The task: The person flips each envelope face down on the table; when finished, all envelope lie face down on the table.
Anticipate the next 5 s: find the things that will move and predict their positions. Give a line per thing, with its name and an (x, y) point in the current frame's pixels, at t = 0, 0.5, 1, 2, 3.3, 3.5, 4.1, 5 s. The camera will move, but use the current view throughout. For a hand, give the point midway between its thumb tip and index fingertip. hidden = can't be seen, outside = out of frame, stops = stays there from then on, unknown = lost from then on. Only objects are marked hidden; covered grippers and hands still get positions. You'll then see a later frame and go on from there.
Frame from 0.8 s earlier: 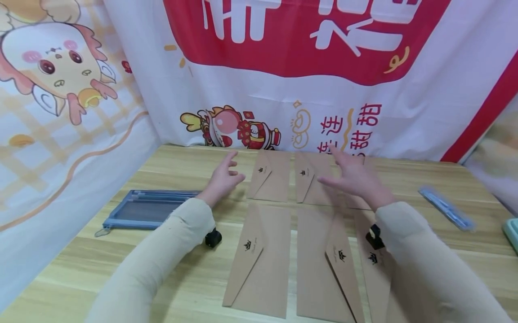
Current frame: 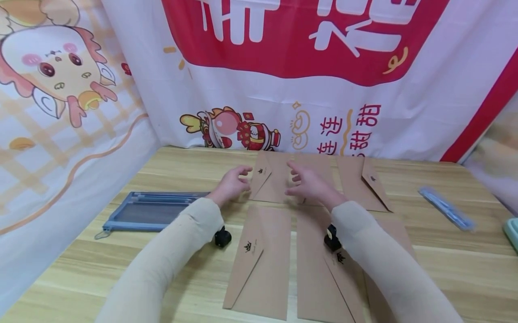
brown paper envelope: (270, 177) (270, 177) (271, 176) (252, 171) (266, 164) (266, 162) (267, 156) (269, 149)
left hand: (247, 177) (251, 181) (249, 181) (233, 173) (261, 157) (261, 157) (264, 155) (244, 163)
right hand: (282, 176) (281, 188) (280, 189) (263, 189) (266, 169) (261, 170) (263, 174) (286, 166)

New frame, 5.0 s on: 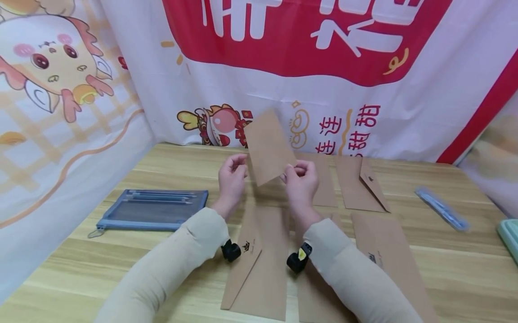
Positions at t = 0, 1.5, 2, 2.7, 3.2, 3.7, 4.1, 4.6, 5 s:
brown paper envelope: (269, 148) (269, 172) stops
brown paper envelope: (318, 179) (318, 179) (318, 179) (318, 179) (318, 179) (318, 179) (318, 179) (315, 179) (308, 175)
left hand: (243, 162) (248, 183) (245, 188) (253, 176) (286, 177) (296, 185) (296, 188) (295, 186) (291, 183)
right hand: (285, 165) (280, 185) (279, 190) (287, 180) (310, 176) (326, 186) (327, 191) (326, 193) (319, 193)

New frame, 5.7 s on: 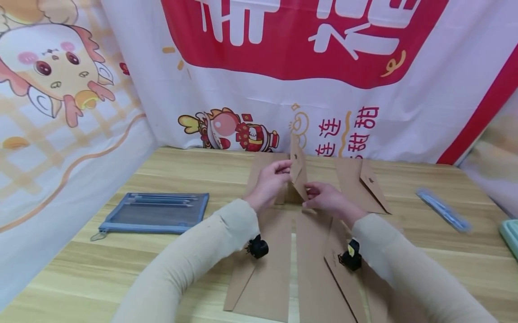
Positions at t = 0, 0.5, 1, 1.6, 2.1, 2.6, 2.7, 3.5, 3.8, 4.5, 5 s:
brown paper envelope: (298, 168) (305, 171) (309, 170) (309, 162) (305, 153) (312, 148) (313, 148) (316, 170) (313, 177) (310, 181) (309, 179)
left hand: (289, 169) (305, 165) (309, 165) (306, 159) (294, 165) (289, 173) (290, 173) (293, 186) (291, 192) (288, 189) (316, 171)
right hand: (300, 194) (303, 193) (304, 177) (308, 177) (322, 172) (326, 176) (326, 176) (329, 187) (325, 191) (323, 191) (350, 176)

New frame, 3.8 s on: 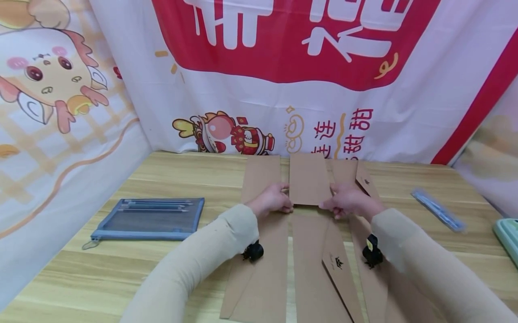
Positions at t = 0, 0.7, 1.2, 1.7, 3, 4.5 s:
brown paper envelope: (356, 183) (356, 183) (356, 183) (356, 183) (355, 186) (340, 182)
left hand: (287, 195) (284, 192) (312, 174) (336, 191) (337, 195) (336, 172)
right hand: (322, 193) (319, 194) (346, 178) (376, 186) (375, 195) (339, 199)

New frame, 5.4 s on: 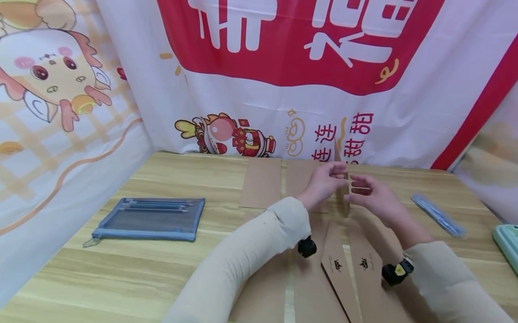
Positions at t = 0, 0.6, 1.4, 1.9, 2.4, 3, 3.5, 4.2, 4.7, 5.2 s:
brown paper envelope: (344, 182) (345, 180) (352, 151) (357, 157) (357, 172) (354, 186) (353, 189) stops
left hand: (344, 174) (343, 172) (326, 180) (336, 185) (334, 193) (333, 206) (331, 205) (329, 193) (293, 193) (249, 208)
right hand: (343, 185) (347, 186) (374, 178) (378, 184) (371, 191) (370, 203) (370, 208) (366, 194) (336, 194) (304, 219)

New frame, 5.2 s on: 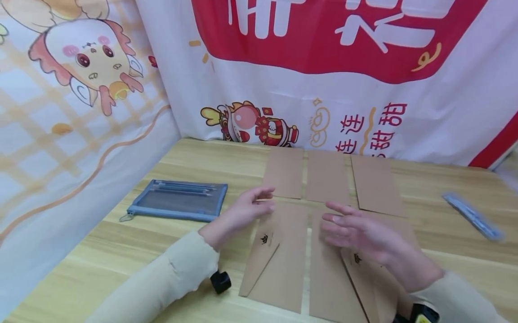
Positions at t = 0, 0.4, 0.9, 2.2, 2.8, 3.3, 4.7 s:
brown paper envelope: (278, 253) (278, 253) (278, 253) (248, 232) (262, 234) (266, 235) (279, 233)
left hand: (270, 197) (253, 216) (251, 219) (241, 200) (267, 198) (272, 200) (276, 204)
right hand: (325, 210) (305, 224) (292, 225) (265, 221) (270, 218) (279, 205) (289, 218)

